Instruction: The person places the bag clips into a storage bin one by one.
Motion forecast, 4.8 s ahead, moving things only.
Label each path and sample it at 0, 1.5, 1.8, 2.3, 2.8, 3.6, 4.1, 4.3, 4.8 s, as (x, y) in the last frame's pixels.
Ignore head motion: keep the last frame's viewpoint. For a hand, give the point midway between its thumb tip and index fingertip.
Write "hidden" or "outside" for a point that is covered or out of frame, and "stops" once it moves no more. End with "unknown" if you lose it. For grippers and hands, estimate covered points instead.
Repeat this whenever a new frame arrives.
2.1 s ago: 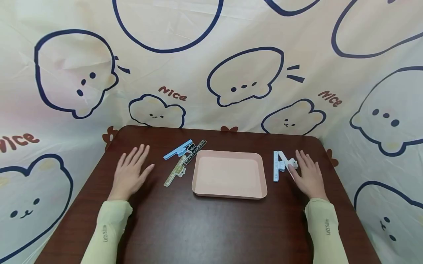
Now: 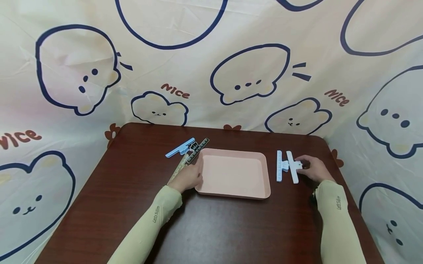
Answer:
white bag clip: (293, 166) (268, 155) (258, 156) (240, 156) (225, 160) (214, 163) (212, 164) stops
right hand: (292, 166) (268, 156) (259, 156) (239, 156) (223, 160) (213, 163) (210, 164) stops

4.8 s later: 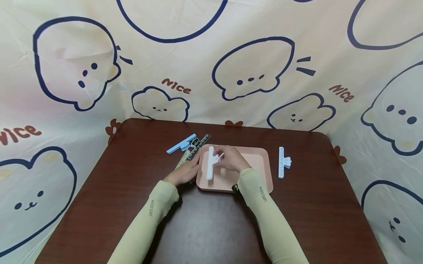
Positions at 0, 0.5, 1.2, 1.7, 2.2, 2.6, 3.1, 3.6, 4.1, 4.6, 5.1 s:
right hand: (209, 162) (208, 165) (208, 165) (207, 167) (206, 166) (207, 161) (219, 154) (242, 150) (264, 151) (277, 155) (282, 158)

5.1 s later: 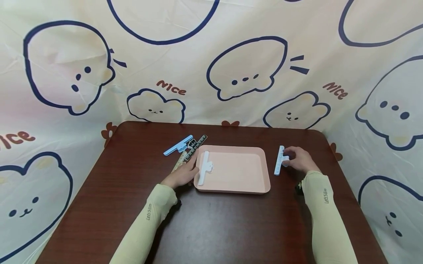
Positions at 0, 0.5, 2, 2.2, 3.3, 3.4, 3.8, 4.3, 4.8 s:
light blue bag clip: (280, 160) (280, 159) (271, 148) (266, 147) (238, 154) (235, 155) (228, 157) (222, 159) (220, 162)
right hand: (279, 157) (279, 159) (271, 150) (267, 150) (239, 156) (236, 156) (227, 158) (221, 160) (218, 163)

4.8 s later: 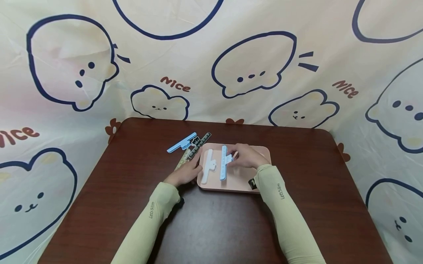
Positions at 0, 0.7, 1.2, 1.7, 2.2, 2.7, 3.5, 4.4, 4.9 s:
right hand: (222, 162) (219, 164) (219, 166) (218, 167) (218, 166) (225, 161) (249, 157) (262, 158) (262, 160)

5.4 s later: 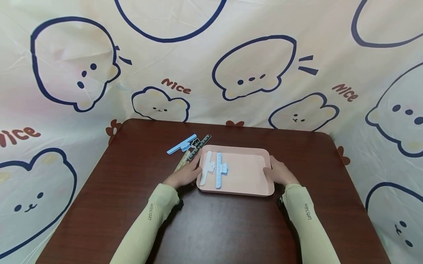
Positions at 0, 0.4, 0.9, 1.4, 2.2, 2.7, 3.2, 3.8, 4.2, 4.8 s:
black patterned bag clip: (199, 147) (199, 147) (199, 147) (199, 147) (199, 147) (200, 146) (197, 137) (209, 140) (219, 149) (226, 156)
left hand: (198, 158) (196, 155) (190, 141) (192, 142) (193, 144) (193, 143) (190, 136) (201, 140) (210, 149) (218, 156)

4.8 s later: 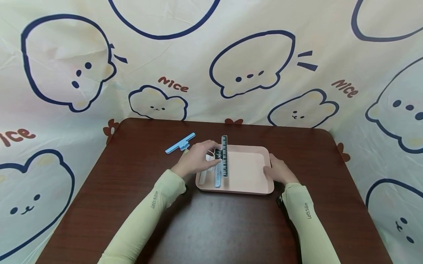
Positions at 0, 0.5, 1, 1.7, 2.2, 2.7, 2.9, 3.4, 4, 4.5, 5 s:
black patterned bag clip: (224, 155) (227, 159) (232, 161) (244, 162) (250, 162) (252, 164) (252, 166) (256, 168) stops
left hand: (217, 155) (220, 159) (225, 162) (236, 162) (243, 162) (244, 165) (245, 166) (249, 169) (250, 168) stops

